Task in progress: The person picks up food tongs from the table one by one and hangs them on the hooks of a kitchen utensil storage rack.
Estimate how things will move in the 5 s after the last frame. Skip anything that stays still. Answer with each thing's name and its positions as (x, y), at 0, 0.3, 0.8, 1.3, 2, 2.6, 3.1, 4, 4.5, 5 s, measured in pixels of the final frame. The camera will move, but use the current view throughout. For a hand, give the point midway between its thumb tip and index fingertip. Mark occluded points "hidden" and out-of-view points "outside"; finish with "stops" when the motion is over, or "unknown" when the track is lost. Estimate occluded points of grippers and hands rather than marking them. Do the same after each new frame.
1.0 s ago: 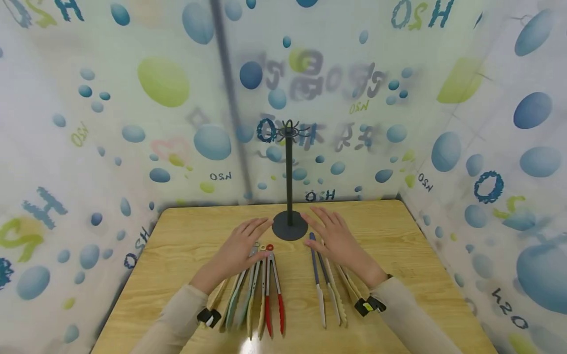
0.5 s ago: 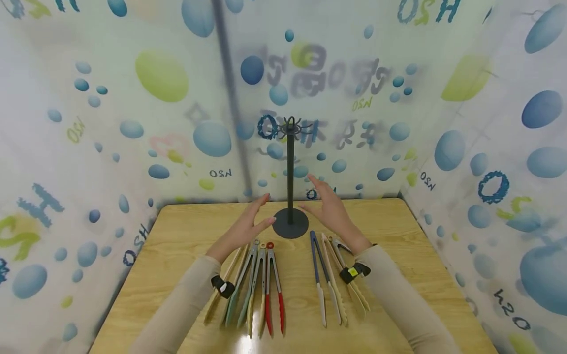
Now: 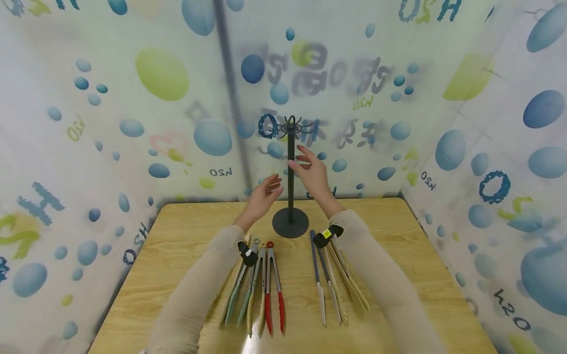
black utensil rack with hooks: (291, 182) (290, 181) (290, 180) (290, 183) (292, 192) (295, 198) (295, 203) stops
left hand: (276, 181) (285, 174) (288, 175) (287, 180) (290, 190) (292, 196) (293, 201) (265, 206) (242, 229) (233, 244)
right hand: (289, 153) (284, 145) (283, 147) (282, 151) (284, 162) (286, 166) (287, 172) (311, 154) (292, 154) (288, 159)

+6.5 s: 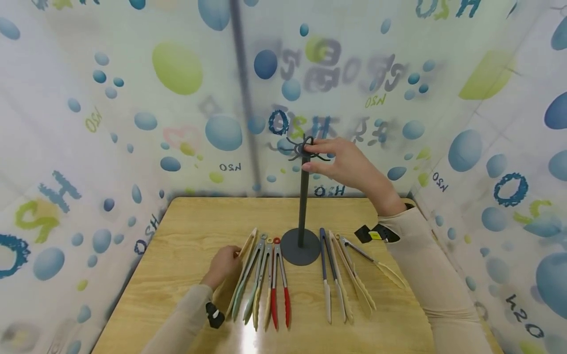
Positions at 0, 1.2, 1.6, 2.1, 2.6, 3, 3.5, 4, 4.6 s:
cream white tongs: (237, 270) (239, 234) (244, 222) (253, 204) (264, 191) (271, 182) (274, 181) (277, 180) (280, 181)
left hand: (235, 254) (235, 221) (239, 211) (245, 197) (254, 184) (258, 178) (259, 176) (263, 177) (267, 180)

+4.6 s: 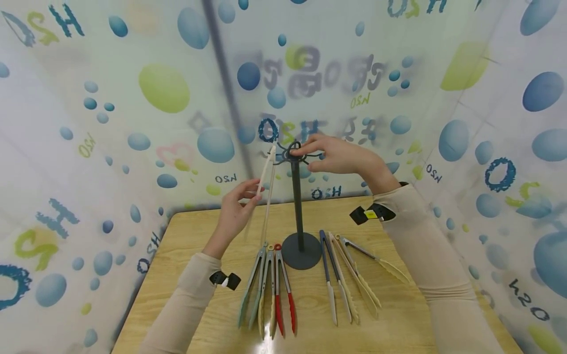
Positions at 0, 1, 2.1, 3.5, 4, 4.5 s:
cream white tongs: (264, 187) (272, 185) (279, 186) stops
left hand: (257, 187) (265, 187) (272, 196) (271, 158) (269, 169) (259, 209)

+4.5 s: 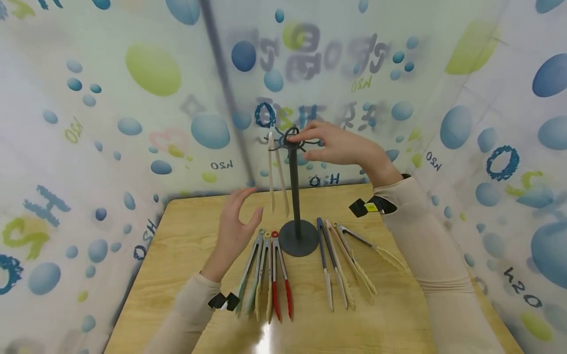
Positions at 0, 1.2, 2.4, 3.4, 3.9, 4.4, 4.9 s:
steel tongs with mint green tips: (252, 272) (250, 273) (243, 273) (244, 271) (243, 254) (244, 224) (246, 207)
left hand: (255, 199) (244, 258) (241, 259) (242, 266) (241, 246) (242, 218) (243, 204)

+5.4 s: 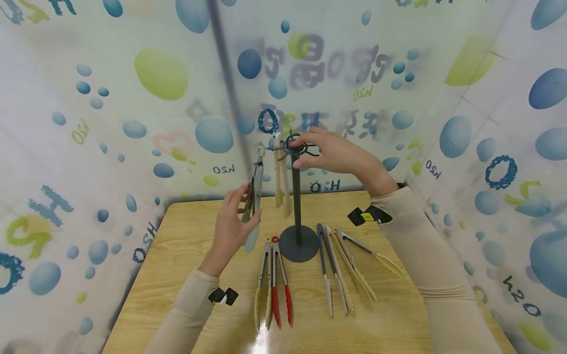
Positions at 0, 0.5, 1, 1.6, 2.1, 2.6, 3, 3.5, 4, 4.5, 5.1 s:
steel tongs with mint green tips: (253, 199) (256, 196) (262, 196) (269, 195) (278, 192) (280, 189) (279, 187) (280, 185) stops
left hand: (250, 196) (253, 194) (259, 195) (266, 195) (274, 192) (275, 191) (274, 190) (274, 190) (263, 199) (260, 241) (262, 263)

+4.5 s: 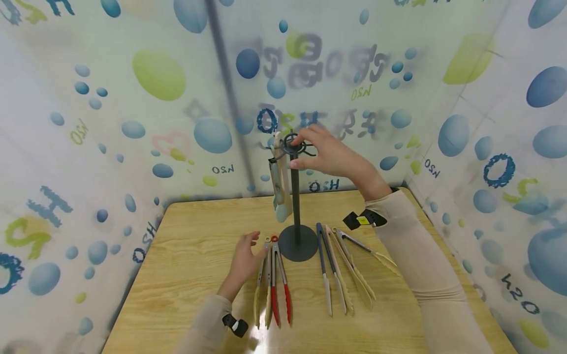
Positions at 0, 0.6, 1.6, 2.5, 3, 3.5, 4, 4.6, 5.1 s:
steel tongs with yellow tips: (264, 281) (264, 281) (265, 280) (264, 281) (262, 280) (261, 278) (253, 244) (254, 200) (263, 186)
left hand: (259, 240) (261, 262) (262, 262) (261, 264) (258, 263) (255, 261) (249, 229) (248, 193) (256, 182)

